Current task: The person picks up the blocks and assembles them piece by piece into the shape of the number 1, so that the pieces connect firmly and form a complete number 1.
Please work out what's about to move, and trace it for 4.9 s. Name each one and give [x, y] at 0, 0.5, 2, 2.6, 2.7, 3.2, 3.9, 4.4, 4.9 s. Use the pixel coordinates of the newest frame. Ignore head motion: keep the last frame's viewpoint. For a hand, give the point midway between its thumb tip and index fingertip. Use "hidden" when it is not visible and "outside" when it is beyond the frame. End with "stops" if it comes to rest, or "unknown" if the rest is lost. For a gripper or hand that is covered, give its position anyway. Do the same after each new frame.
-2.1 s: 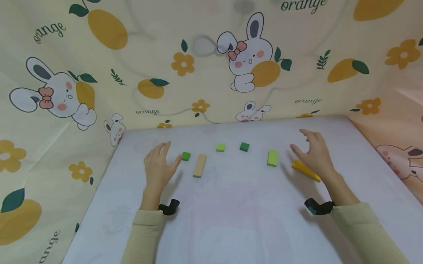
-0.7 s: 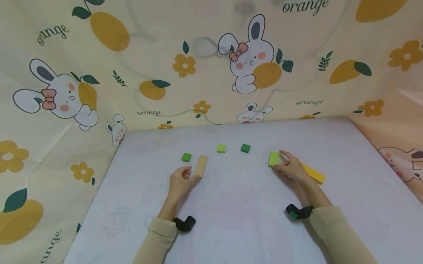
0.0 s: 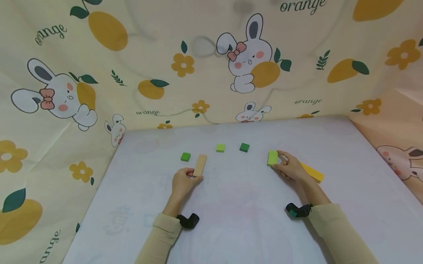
long natural wood block: [200, 166] [200, 166] [217, 176] [231, 190] [232, 192] [235, 199] [237, 206] stops
left hand: [202, 175] [201, 174] [212, 181] [225, 193] [226, 195] [228, 200] [230, 207] stops

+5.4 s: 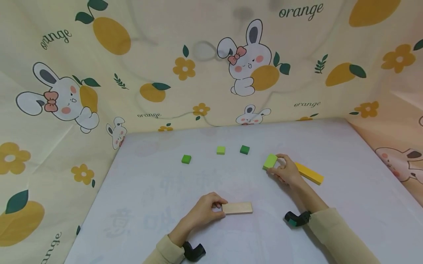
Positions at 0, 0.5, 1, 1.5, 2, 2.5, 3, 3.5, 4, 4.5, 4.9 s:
light green rectangular block: [270, 162] [265, 168] [262, 175] [256, 180] [249, 184] [240, 189] [237, 191] stops
right hand: [276, 163] [271, 167] [267, 174] [261, 180] [254, 184] [246, 189] [243, 192] [242, 192] [241, 192] [250, 186] [264, 185]

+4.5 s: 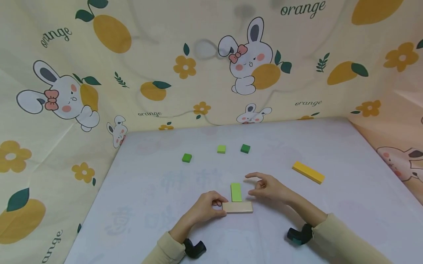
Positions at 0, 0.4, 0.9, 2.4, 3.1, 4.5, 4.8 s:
right hand: [251, 185] [264, 184] [285, 175] [318, 169] [319, 177] [309, 173] [306, 172]

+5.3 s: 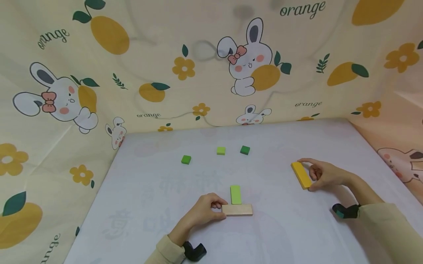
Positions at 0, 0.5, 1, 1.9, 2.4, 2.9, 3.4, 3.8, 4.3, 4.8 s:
long yellow block: [301, 175] [302, 174] [298, 173] [284, 172] [278, 172] [270, 171] [264, 170] [257, 170] [248, 170] [239, 171]
right hand: [307, 175] [309, 173] [304, 173] [289, 172] [283, 173] [275, 171] [268, 171] [261, 170] [253, 170] [244, 169]

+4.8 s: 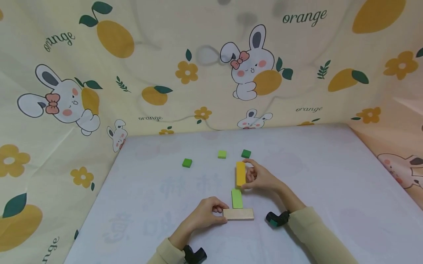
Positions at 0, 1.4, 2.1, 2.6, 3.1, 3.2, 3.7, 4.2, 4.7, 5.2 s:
right hand: [245, 173] [239, 177] [239, 175] [240, 174] [247, 163] [248, 160] [251, 154] stops

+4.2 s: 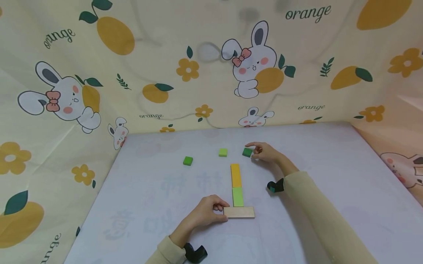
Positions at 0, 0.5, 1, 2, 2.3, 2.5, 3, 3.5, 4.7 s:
dark green square block: [247, 153] [247, 154] [246, 155] [241, 157] [240, 158] stops
right hand: [253, 152] [252, 153] [252, 154] [247, 157] [245, 157] [244, 158] [243, 159] [243, 159] [249, 183]

